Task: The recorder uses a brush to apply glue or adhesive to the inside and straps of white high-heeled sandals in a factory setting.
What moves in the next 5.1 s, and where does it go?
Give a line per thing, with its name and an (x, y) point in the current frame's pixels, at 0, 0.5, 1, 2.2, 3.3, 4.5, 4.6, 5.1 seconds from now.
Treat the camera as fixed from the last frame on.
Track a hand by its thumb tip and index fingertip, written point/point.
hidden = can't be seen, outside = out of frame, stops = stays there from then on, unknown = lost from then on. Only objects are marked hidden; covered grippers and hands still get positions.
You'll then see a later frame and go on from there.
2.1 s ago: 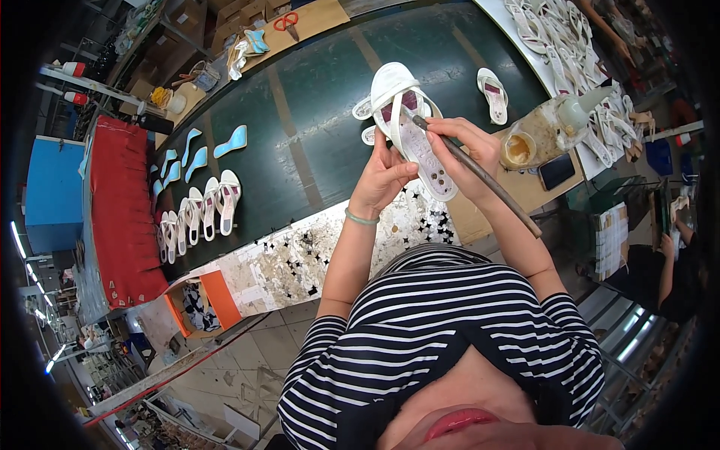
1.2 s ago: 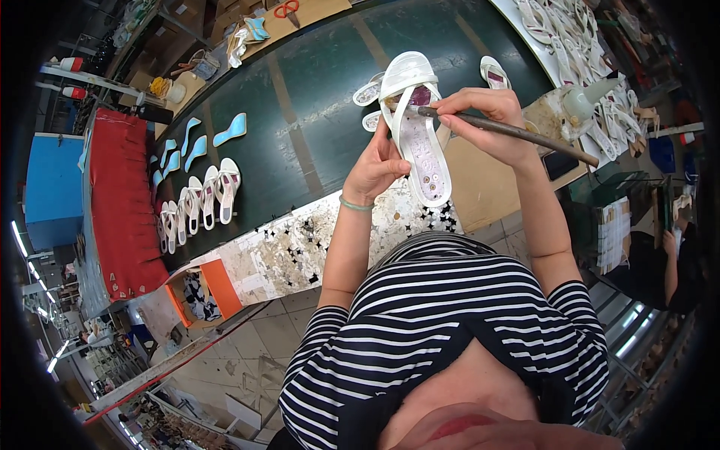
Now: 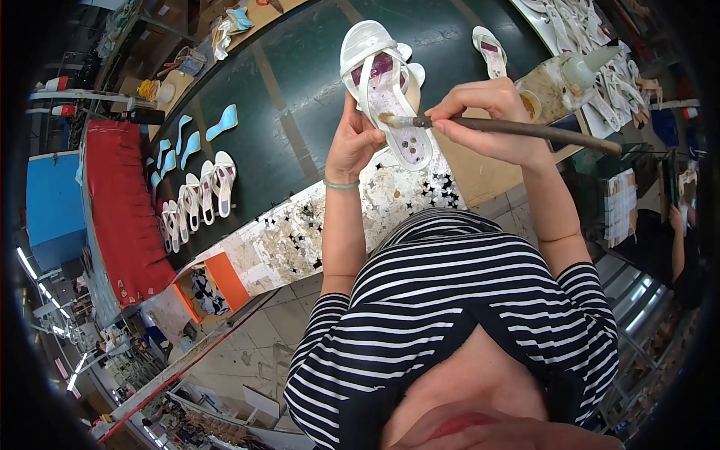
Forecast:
long-handled glue brush: (501, 126) (494, 127) (424, 149) (468, 161) (551, 118) (532, 122) (517, 139) (513, 142)
white high-heeled sandal: (386, 96) (379, 93) (360, 84) (360, 94) (372, 94) (430, 82) (423, 84) (421, 90)
left hand: (384, 133)/(360, 74) (386, 135)/(355, 77) (396, 124)/(365, 84) (400, 130)/(358, 93) (339, 101)/(364, 89) (369, 71)/(422, 67) (359, 73)/(418, 71) (352, 77)/(418, 73)
right hand: (441, 122)/(445, 119) (446, 112)/(441, 104) (395, 123)/(395, 111) (430, 133)/(436, 126) (533, 111)/(535, 110) (498, 110)/(492, 102) (483, 130)/(479, 123) (481, 132)/(478, 126)

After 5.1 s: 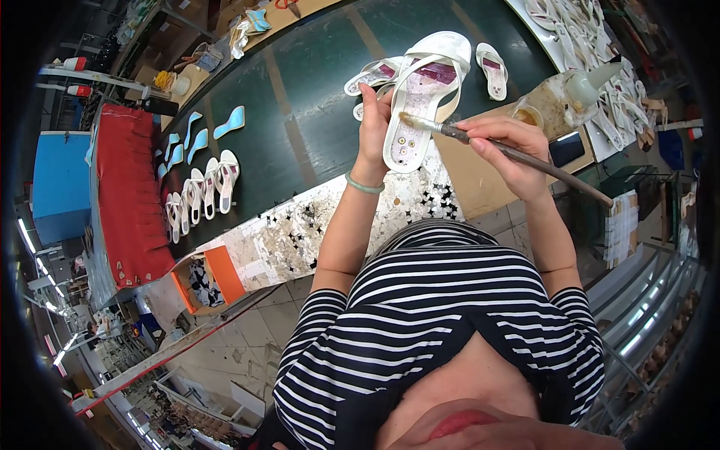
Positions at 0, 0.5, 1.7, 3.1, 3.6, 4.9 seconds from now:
long-handled glue brush: (506, 151) (499, 157) (427, 92) (488, 87) (511, 87) (538, 105)
white high-heeled sandal: (423, 99) (421, 105) (433, 144) (428, 146) (428, 144) (415, 105)
left hand: (358, 83)/(421, 83) (359, 82)/(421, 85) (388, 92)/(423, 95) (378, 97)/(433, 120) (381, 95)/(435, 121) (364, 100)/(406, 91)
right hand: (475, 140)/(472, 134) (460, 160)/(457, 155) (426, 139)/(411, 148) (482, 116)/(470, 116) (489, 119)/(475, 118) (485, 98)/(483, 89)

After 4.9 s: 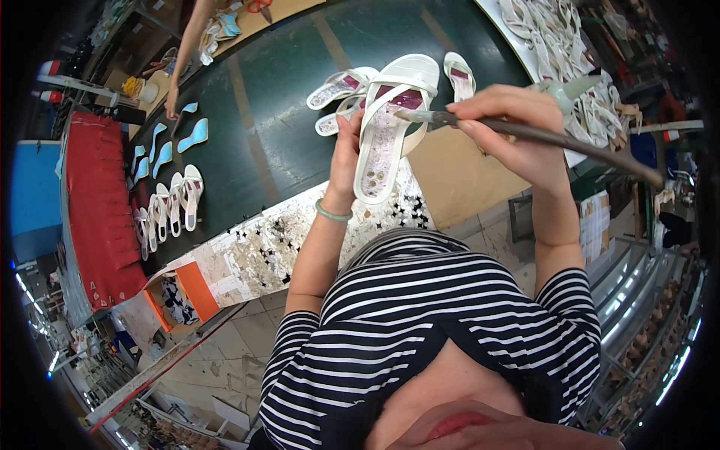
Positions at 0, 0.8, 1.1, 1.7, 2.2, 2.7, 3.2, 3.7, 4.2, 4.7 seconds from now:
long-handled glue brush: (523, 132) (457, 159) (464, 158) (572, 135) (468, 126) (518, 83) (479, 76) (503, 78) (464, 143) (437, 126)
white high-heeled sandal: (391, 124) (366, 93) (363, 95) (417, 110) (419, 74) (421, 75) (421, 75) (421, 75) (419, 75) (421, 57)
white high-heeled sandal: (460, 77) (460, 77) (460, 77) (460, 77) (458, 78) (458, 82) (458, 82) (458, 82) (458, 82) (446, 76)
left hand: (337, 116)/(381, 106) (348, 122)/(345, 90) (345, 113)/(343, 87) (384, 99)/(418, 103) (392, 72)/(415, 79) (393, 76)/(415, 85) (399, 110)/(397, 110) (383, 112)/(386, 112) (401, 73)/(417, 80) (405, 39)/(416, 61)
right hand: (469, 122)/(467, 113) (411, 125)/(413, 114) (416, 145)/(410, 135) (591, 132)/(571, 124) (466, 109)/(466, 110) (508, 63)/(493, 69) (467, 73)/(465, 76) (505, 60)/(502, 73) (458, 129)/(463, 128) (430, 108)/(425, 104)

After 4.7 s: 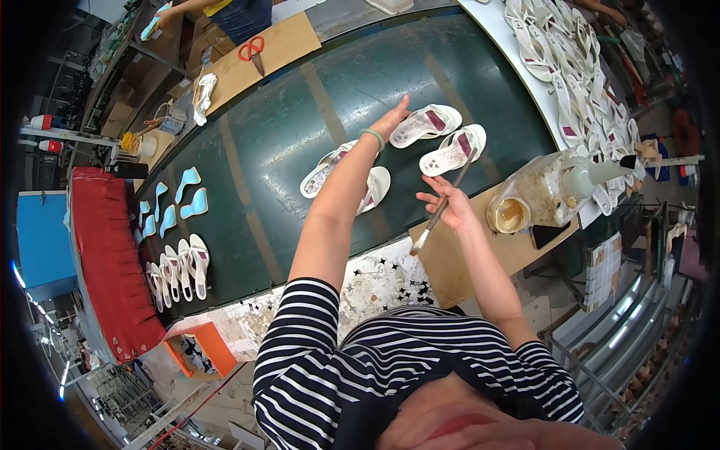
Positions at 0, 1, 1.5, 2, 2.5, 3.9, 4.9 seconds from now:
long-handled glue brush: (443, 202) (350, 232) (252, 321) (240, 410) outside outside outside
white high-heeled sandal: (425, 124) (408, 136) stops
white high-heeled sandal: (453, 151) (433, 171) stops
left hand: (407, 95)/(420, 118) (273, 359)/(270, 357) (368, 397)/(365, 394) (378, 394)/(379, 390) (391, 401)/(390, 395) outside outside
right hand: (436, 185)/(431, 174) (334, 212)/(318, 213) (234, 322)/(231, 328) (229, 414)/(231, 418) outside outside outside

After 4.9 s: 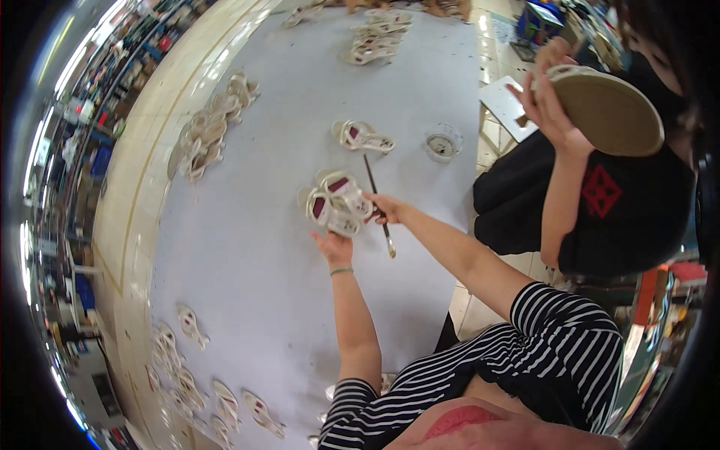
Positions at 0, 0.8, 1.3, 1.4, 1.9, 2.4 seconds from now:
long-handled glue brush: (379, 206) (450, 289) (554, 337) (566, 346) (599, 373) (621, 392)
white high-heeled sandal: (328, 213) (379, 315) (470, 332) (494, 327) (574, 303) (629, 312)
white high-heeled sandal: (348, 195) (426, 299) (534, 332) (550, 337) (595, 340) (633, 362)
left hand: (309, 232)/(334, 212) (347, 331)/(379, 312) (444, 335)/(469, 327) (471, 329)/(491, 325) (565, 293)/(565, 308) (637, 291)/(623, 311)
right hand: (362, 192)/(360, 208) (435, 294)/(439, 301) (551, 333)/(540, 334) (563, 343)/(554, 342) (601, 359)/(593, 358) (624, 385)/(620, 379)

